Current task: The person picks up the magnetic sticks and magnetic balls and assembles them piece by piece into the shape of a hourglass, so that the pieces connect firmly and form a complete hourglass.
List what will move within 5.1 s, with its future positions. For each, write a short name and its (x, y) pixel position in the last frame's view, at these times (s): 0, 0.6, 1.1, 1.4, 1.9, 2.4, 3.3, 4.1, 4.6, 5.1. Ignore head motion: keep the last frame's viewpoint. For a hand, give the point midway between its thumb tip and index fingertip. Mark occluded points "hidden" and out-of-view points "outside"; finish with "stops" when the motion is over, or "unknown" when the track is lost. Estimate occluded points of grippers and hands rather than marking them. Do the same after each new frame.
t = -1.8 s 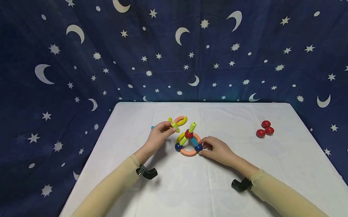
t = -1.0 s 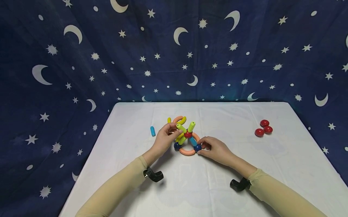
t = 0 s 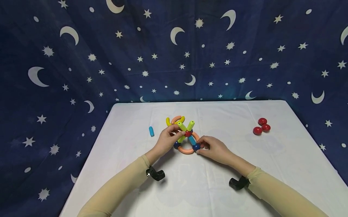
red magnetic ball: (266, 128) (266, 128) (266, 128) (266, 128) (266, 127) (266, 127) (274, 128) (211, 113) (182, 115) (176, 119)
left hand: (185, 131) (186, 133) (188, 135) (182, 141) (180, 144) unknown
right hand: (198, 149) (204, 149) (237, 134) (271, 126) (272, 128) (272, 129) (278, 128) (212, 113) (182, 116) (176, 119)

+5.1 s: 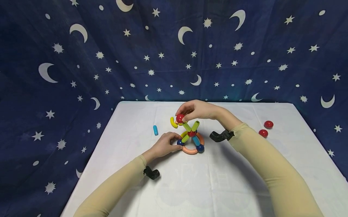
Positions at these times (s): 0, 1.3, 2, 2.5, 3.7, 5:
red magnetic ball: (269, 125) (269, 125) (269, 125) (268, 124) (220, 113) (200, 121)
right hand: (181, 118) (190, 110) (272, 115) (274, 122) (221, 114) (201, 121)

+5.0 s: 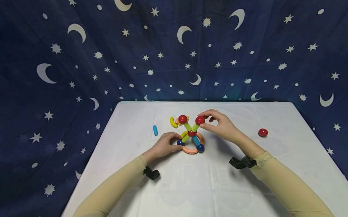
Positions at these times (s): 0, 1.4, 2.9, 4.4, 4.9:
yellow curved magnetic stick: (188, 118) (188, 118) (191, 122) (216, 125) (216, 126)
right hand: (201, 121) (206, 119) (193, 124) (221, 127) (221, 127)

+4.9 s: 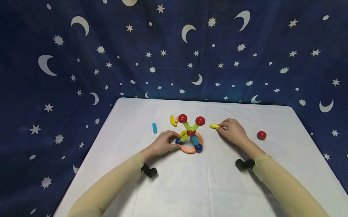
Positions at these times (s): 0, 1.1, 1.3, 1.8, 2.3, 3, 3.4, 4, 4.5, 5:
yellow curved magnetic stick: (215, 127) (215, 128) (215, 126) (196, 107) (191, 109) (192, 111) stops
right hand: (220, 128) (219, 130) (219, 126) (200, 107) (194, 108) (195, 110) (194, 111) (194, 113) (195, 113) (199, 110)

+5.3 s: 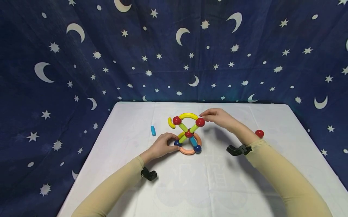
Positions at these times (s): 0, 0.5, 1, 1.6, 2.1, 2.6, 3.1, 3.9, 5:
magnetic toy assembly with ring base: (188, 143) (189, 141) (193, 139) (194, 140) stops
light green magnetic stick: (183, 128) (184, 125) (193, 122) (194, 123) (194, 123) (194, 123) (194, 123) (191, 124) (192, 131)
red magnetic ball: (177, 121) (179, 118) (191, 112) (192, 113) (192, 113) (192, 113) (192, 113) (187, 115) (186, 128)
red magnetic ball: (200, 122) (201, 122) (203, 128) (203, 130) (203, 130) (203, 130) (203, 130) (206, 127) (205, 115)
yellow curved magnetic stick: (188, 115) (190, 113) (200, 115) (201, 116) (201, 116) (201, 116) (201, 116) (198, 115) (193, 116)
blue magnetic stick: (153, 131) (153, 131) (153, 131) (153, 131) (155, 130) (182, 126) (188, 128) (188, 132) (201, 136)
left hand: (181, 145) (181, 141) (183, 134) (151, 129) (154, 134) (184, 128) (190, 130) (184, 137) (191, 152)
right hand: (202, 118) (196, 131) (205, 137) (207, 138) (207, 138) (207, 138) (207, 138) (204, 135) (216, 139)

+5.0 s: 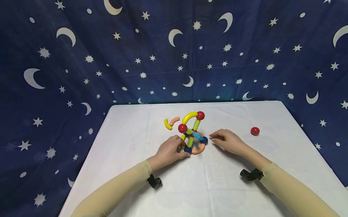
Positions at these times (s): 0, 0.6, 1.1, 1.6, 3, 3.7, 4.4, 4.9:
red magnetic ball: (183, 128) (183, 129) (184, 132) (185, 137) (187, 138) (187, 138) (187, 137) (185, 131)
red magnetic ball: (201, 115) (200, 115) (198, 117) (194, 118) (190, 117) (190, 117) (192, 117) (203, 117)
red magnetic ball: (255, 131) (255, 131) (255, 131) (246, 129) (201, 128) (202, 129) (202, 129) (203, 133)
yellow curved magnetic stick: (189, 116) (189, 116) (188, 119) (187, 122) (185, 123) (185, 123) (185, 122) (191, 118)
left hand: (189, 152) (185, 134) (185, 136) (183, 140) (181, 142) (181, 142) (182, 140) (182, 144)
right hand: (213, 138) (261, 126) (258, 130) (248, 130) (202, 128) (205, 128) (201, 137) (208, 143)

